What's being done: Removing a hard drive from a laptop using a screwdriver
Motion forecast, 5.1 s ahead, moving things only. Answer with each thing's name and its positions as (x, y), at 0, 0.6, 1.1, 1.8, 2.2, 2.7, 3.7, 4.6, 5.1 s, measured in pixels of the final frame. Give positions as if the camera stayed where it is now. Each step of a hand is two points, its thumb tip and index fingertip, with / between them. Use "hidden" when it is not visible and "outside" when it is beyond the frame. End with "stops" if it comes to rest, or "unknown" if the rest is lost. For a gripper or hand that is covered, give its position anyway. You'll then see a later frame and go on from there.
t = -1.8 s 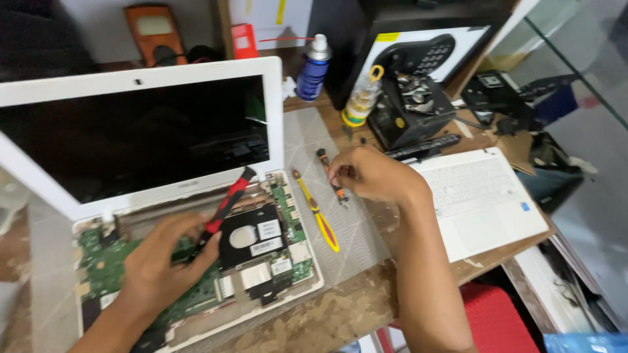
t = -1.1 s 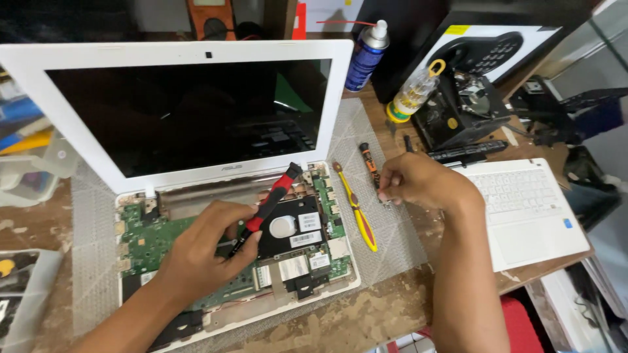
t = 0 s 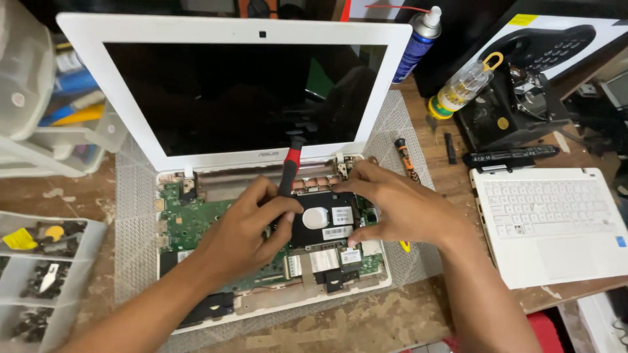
left hand: (294, 219)/(301, 207) (276, 202)/(295, 193) (283, 211)/(297, 202) (286, 214)/(300, 208) (287, 215)/(301, 207) (287, 215)/(300, 210) (287, 222)/(302, 203) (291, 219)/(301, 199) (291, 218)/(301, 200)
right hand: (351, 245)/(333, 189) (354, 231)/(335, 192) (363, 223)/(331, 182) (364, 221)/(332, 181) (364, 216)/(334, 187) (360, 212)/(330, 190) (360, 218)/(349, 205) (364, 218)/(339, 187) (357, 210)/(331, 184)

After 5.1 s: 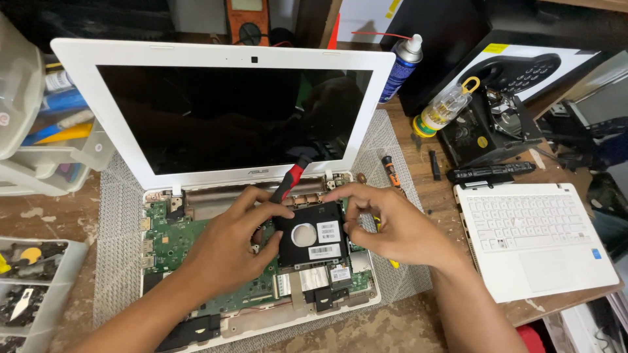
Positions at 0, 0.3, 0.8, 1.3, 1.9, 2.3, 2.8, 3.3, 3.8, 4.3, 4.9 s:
red and black screwdriver: (284, 188) (284, 188) (284, 188) (278, 184) (284, 201) (272, 189) stops
black hard drive with white labels: (310, 234) (309, 234) (309, 235) (313, 235) (297, 240) (285, 229) stops
left hand: (281, 236)/(291, 217) (281, 236)/(291, 215) (279, 236)/(291, 217) (298, 253)/(293, 209) (280, 235)/(289, 239) (268, 222)/(272, 236) (266, 221)/(263, 240) (266, 221)/(268, 236) (268, 220)/(265, 238) stops
right hand: (346, 228)/(321, 201) (338, 219)/(318, 200) (322, 240)/(317, 190) (330, 233)/(331, 194) (330, 218)/(330, 186) (346, 271)/(330, 256) (346, 264)/(340, 261) (350, 261)/(344, 262) (349, 259)/(346, 262) (350, 264)/(346, 264) (348, 262)/(341, 263)

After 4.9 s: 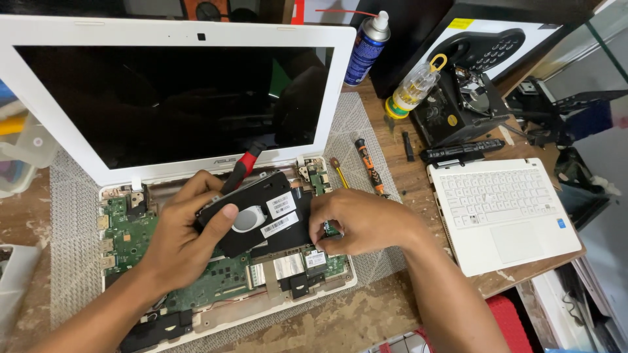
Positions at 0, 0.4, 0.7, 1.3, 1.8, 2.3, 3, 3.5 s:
white ASUS laptop with exposed motherboard: (214, 173) (214, 173) (214, 173) (214, 173) (214, 173) (214, 173) (208, 158) (207, 138)
left hand: (232, 209)/(231, 230) (232, 209)/(232, 229) (232, 209)/(231, 229) (231, 209)/(232, 228) (232, 209)/(238, 224) (229, 206)/(237, 221) (227, 213)/(240, 223) (234, 216)/(243, 223)
right hand: (321, 247)/(314, 250) (321, 245)/(313, 248) (321, 245)/(314, 248) (322, 247)/(312, 248) (318, 247)/(315, 249) (297, 316)/(273, 251) (288, 286)/(278, 252) (287, 262)/(276, 220)

